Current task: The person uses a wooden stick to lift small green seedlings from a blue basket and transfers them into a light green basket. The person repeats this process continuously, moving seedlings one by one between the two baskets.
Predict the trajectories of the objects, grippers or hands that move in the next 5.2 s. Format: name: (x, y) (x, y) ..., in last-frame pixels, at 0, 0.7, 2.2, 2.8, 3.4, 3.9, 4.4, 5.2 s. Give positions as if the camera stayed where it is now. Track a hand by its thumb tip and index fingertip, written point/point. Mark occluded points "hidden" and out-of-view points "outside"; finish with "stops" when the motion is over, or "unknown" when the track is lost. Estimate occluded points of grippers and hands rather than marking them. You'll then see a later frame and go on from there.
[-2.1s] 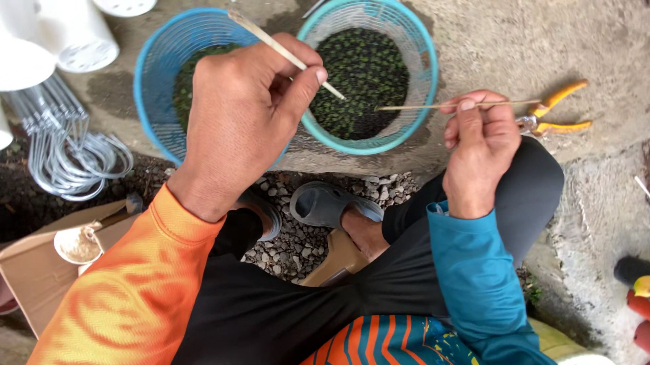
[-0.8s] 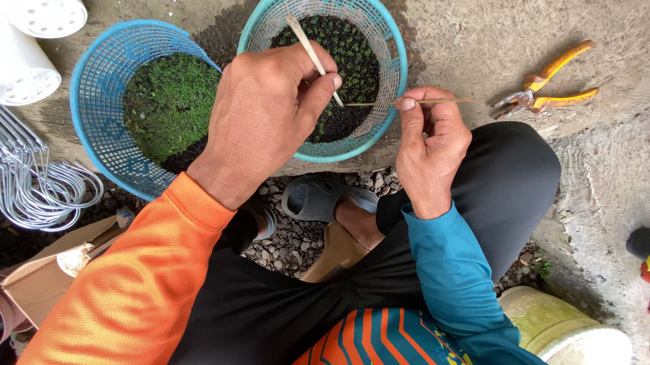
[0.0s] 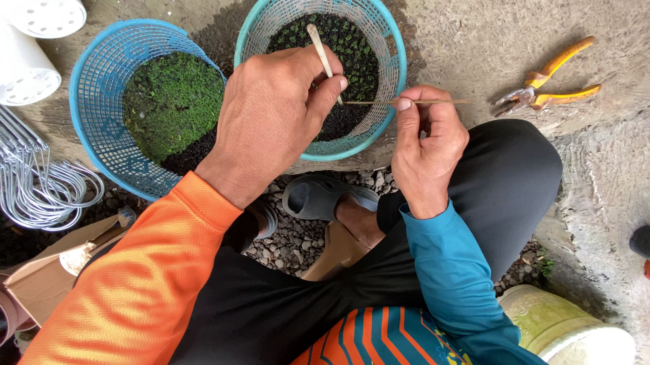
thick pale wooden stick: (324, 63) (326, 62) outside (16, 180) (26, 153) (29, 152) (18, 152) (14, 152)
thin brown wooden skewer: (407, 102) (409, 103) (362, 103) (172, 124) (168, 124) (164, 132) (163, 135) (169, 128)
left hand: (342, 81)/(333, 75) (344, 79)/(335, 74) (33, 146)/(32, 140) (49, 183)/(52, 176) (55, 155)/(49, 150) (56, 152)/(49, 149) (48, 154)/(40, 151) (42, 151)/(34, 150)
right hand: (406, 98)/(406, 96) (406, 97)/(407, 99) (363, 106)/(364, 93) (172, 124)/(168, 122) (164, 122)/(160, 123) (161, 131)/(154, 132) (161, 132)/(154, 133) (166, 127)/(161, 127)

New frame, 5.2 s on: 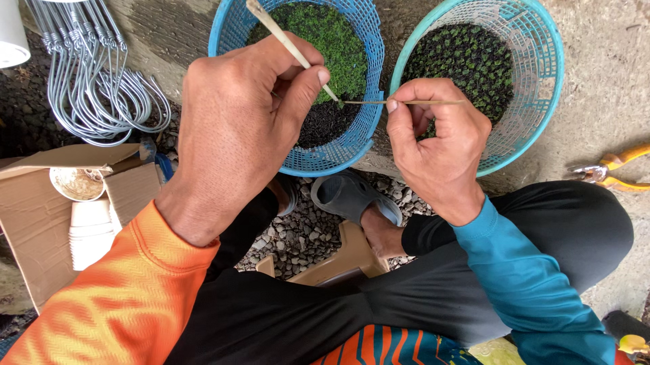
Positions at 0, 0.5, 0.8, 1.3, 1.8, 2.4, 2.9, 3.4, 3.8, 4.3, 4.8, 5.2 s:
thick pale wooden stick: (294, 51) (287, 50) (289, 47) (279, 53) (284, 53) (289, 57) (292, 58) (294, 60) (295, 60) (296, 59) (309, 45) (447, 37)
thin brown wooden skewer: (403, 102) (413, 97) (404, 100) (406, 101) (399, 105) (395, 108) (394, 108) (392, 110) (389, 112) (392, 110) (455, 109) (596, 167)
left hand: (324, 67)/(314, 61) (319, 64)/(309, 58) (318, 60)/(310, 56) (306, 64)/(296, 62) (308, 69)/(299, 67) (314, 71)/(303, 67) (315, 72)/(304, 68) (317, 72)/(306, 68) (319, 73)/(308, 69) (316, 73)/(308, 70) (315, 46)/(311, 55) (492, 75)/(492, 73)
right hand: (395, 99)/(399, 98) (403, 93)/(409, 93) (395, 99)/(399, 95) (396, 98)/(401, 100) (391, 102)/(394, 103) (386, 104)/(389, 104) (385, 104)/(389, 102) (380, 106)/(385, 105) (380, 108)/(384, 111) (384, 105)/(385, 107) (443, 108)/(455, 103) (580, 156)/(604, 158)

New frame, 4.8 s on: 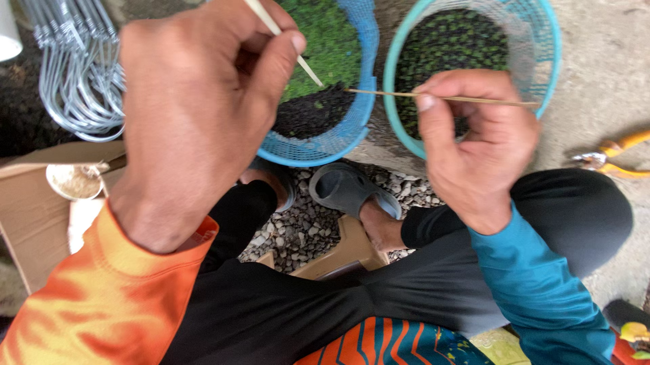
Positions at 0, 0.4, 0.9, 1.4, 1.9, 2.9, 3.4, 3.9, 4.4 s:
thick pale wooden stick: (278, 33) (416, 19) (547, 74) (557, 86) (547, 95) (538, 98) (546, 100) (540, 102) (557, 83)
thin brown wooden skewer: (442, 97) (591, 154) (546, 164) (537, 161) (537, 162) (544, 167) (541, 166) (538, 164) (543, 161)
left hand: (286, 34)/(281, 44) (470, 60)/(469, 57) (557, 102)/(557, 86) (562, 111)/(563, 99) (550, 116)/(549, 104) (541, 119)/(542, 109) (542, 121)/(541, 109) (539, 122)/(536, 109) (560, 107)/(561, 94)
right hand: (429, 96)/(441, 90) (575, 143)/(599, 145) (538, 158)/(544, 162) (530, 156)/(539, 159) (531, 156)/(540, 159) (538, 159)/(544, 165) (535, 157)/(542, 164) (531, 157)/(537, 161) (538, 152)/(545, 156)

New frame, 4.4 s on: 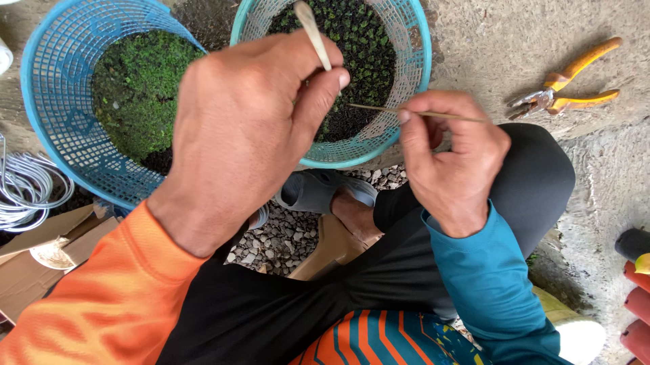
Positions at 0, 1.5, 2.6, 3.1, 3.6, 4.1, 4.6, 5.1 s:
thick pale wooden stick: (320, 51) outside outside outside outside outside outside (3, 160)
thin brown wooden skewer: (417, 113) (169, 132) (161, 138) (158, 140) (165, 137) (170, 135) (173, 127) (173, 129)
tiny green seedling: hidden (13, 203) (16, 206) (15, 208) (54, 195) (57, 194) (63, 190) (69, 187)
left hand: (343, 74)/(330, 61) (8, 171)/outside (24, 168)/(4, 168) (25, 167)/(2, 167) (24, 163)/outside (19, 170)/outside (27, 172)/(6, 171) (35, 165)/(10, 165)
right hand: (411, 104)/(416, 107) (158, 132)/(164, 135) (152, 137)/(150, 138) (151, 139)/(147, 142) (157, 139)/(158, 142) (160, 138)/(168, 141) (162, 129)/(166, 131) (165, 131)/(163, 130)

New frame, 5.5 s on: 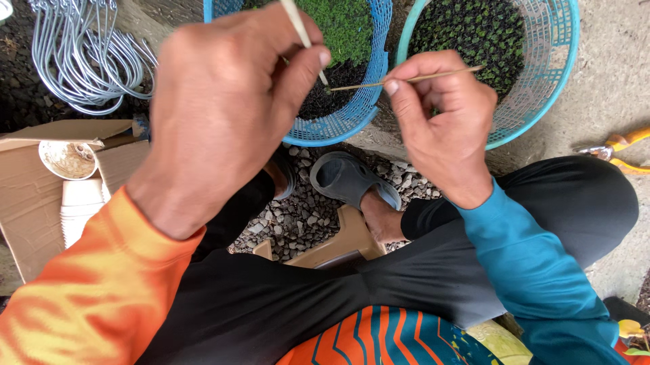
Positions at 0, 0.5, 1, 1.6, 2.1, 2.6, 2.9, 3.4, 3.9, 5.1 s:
thick pale wooden stick: (303, 33) outside (583, 75) (563, 76) (558, 92) (555, 98) (555, 99) (578, 85) outside (126, 126)
thin brown wooden skewer: (407, 80) (628, 109) (588, 167) (562, 162) (554, 162) (562, 166) (556, 164) (572, 166) (614, 172) hidden
tiny green seedling: (328, 90) (552, 70) (568, 119) (546, 120) hidden hidden hidden hidden hidden hidden
left hand: (313, 51)/(303, 47) (498, 13)/(498, 5) (598, 96)/(604, 79) (573, 100)/(578, 81) (563, 113)/(566, 100) (561, 117)/(564, 105) (560, 118)/(563, 106) (590, 106)/(587, 95) outside (155, 132)/(150, 95)
right hand: (394, 78)/(400, 78) (637, 105)/outside (578, 162)/(590, 163) (553, 157)/(565, 152) (547, 156)/(557, 153) (554, 160)/(563, 160) (548, 158)/(557, 160) (563, 160)/(574, 162) (588, 159)/(595, 156) (415, 234)/(410, 226)

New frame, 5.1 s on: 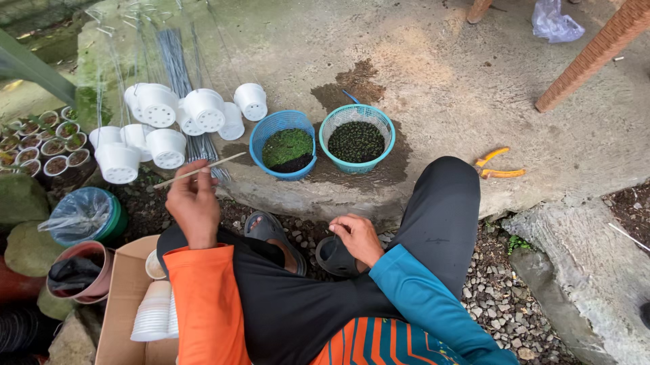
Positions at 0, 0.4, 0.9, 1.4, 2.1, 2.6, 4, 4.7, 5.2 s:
thick pale wooden stick: (199, 169) (223, 157) (248, 129) (246, 131) (264, 133) stops
thin brown wooden skewer: hidden hidden (312, 143) (298, 148) stops
left hand: (205, 169)/(204, 163) (210, 155)/(214, 154) (248, 130)/(246, 125) (253, 137)/(248, 134) (267, 139)/(258, 139) stops
right hand: (330, 224)/(330, 224) (325, 219)/(321, 219) (308, 145)/(308, 142) (296, 148)/(295, 144) (293, 151)/(291, 148) (293, 152)/(291, 148) (296, 152)/(294, 150) stops

